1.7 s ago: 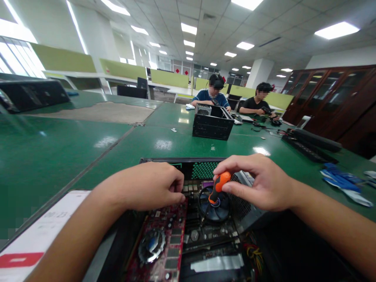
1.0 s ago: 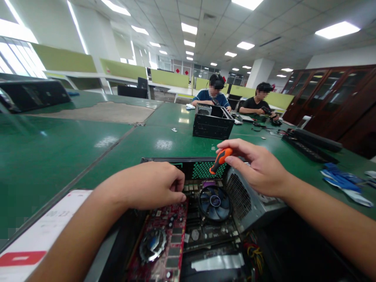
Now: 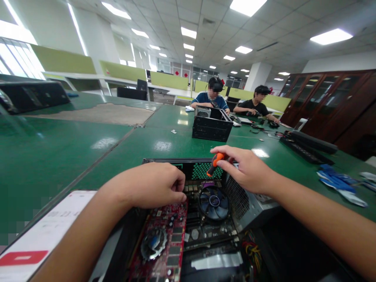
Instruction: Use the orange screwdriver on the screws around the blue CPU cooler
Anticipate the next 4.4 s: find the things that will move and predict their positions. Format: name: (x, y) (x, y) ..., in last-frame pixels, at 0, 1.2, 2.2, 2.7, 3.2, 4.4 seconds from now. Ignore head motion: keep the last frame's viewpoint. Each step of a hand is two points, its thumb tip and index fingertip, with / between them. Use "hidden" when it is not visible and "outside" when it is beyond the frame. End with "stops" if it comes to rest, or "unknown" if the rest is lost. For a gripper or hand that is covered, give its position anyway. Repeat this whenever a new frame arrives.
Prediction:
orange and black screwdriver: (214, 164) (235, 180) (235, 182) (237, 181) stops
right hand: (215, 162)/(207, 157) (226, 176)/(218, 174) (231, 179)/(224, 183) (230, 177)/(226, 180) (231, 175)/(227, 179) (223, 182)/(230, 183)

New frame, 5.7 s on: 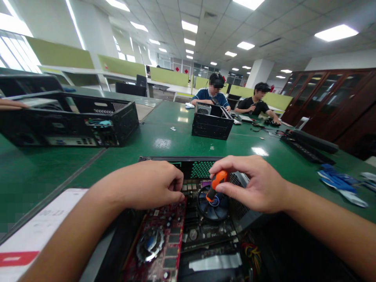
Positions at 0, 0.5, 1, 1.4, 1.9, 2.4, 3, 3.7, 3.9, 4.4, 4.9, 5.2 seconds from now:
orange and black screwdriver: (216, 185) (217, 184) (222, 188) (221, 186) (218, 162) (214, 166) (216, 164) (235, 180) (234, 180) (237, 188) (242, 182) (243, 183)
right hand: (213, 188)/(207, 180) (214, 185)/(208, 177) (203, 200)/(224, 184) (205, 199)/(216, 183) (219, 164)/(209, 154) (216, 169)/(203, 160) (218, 164)/(208, 156) (235, 182)/(223, 178) (235, 181)/(223, 179) (227, 185)/(231, 190) (232, 179)/(236, 184) (235, 180)/(239, 186)

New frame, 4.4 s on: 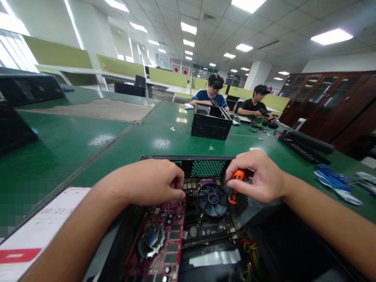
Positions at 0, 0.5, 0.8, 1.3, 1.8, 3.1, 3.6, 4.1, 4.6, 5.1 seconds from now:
orange and black screwdriver: (236, 185) (241, 179) (242, 180) (240, 180) (228, 179) (219, 181) (218, 181) (220, 186) (218, 163) (217, 163)
right hand: (227, 182)/(231, 187) (232, 176)/(236, 181) (234, 177)/(238, 183) (232, 178)/(237, 184) (232, 177)/(218, 174) (223, 180)/(210, 176) (225, 180)/(213, 177) (218, 188)/(217, 182) (222, 161)/(211, 154) (221, 161)/(210, 155)

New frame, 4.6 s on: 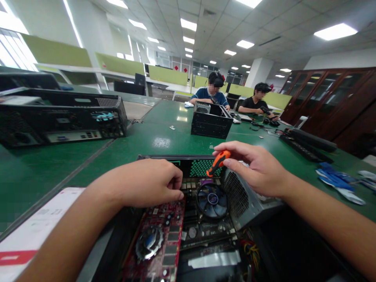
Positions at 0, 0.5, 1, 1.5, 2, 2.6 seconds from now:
orange and black screwdriver: (217, 163) (217, 163) (218, 160) (215, 164) (214, 163) (241, 176)
right hand: (221, 162)/(210, 154) (220, 161)/(209, 155) (223, 159)/(212, 153) (221, 163)/(210, 158) (212, 160)/(205, 155) (237, 168)/(230, 172)

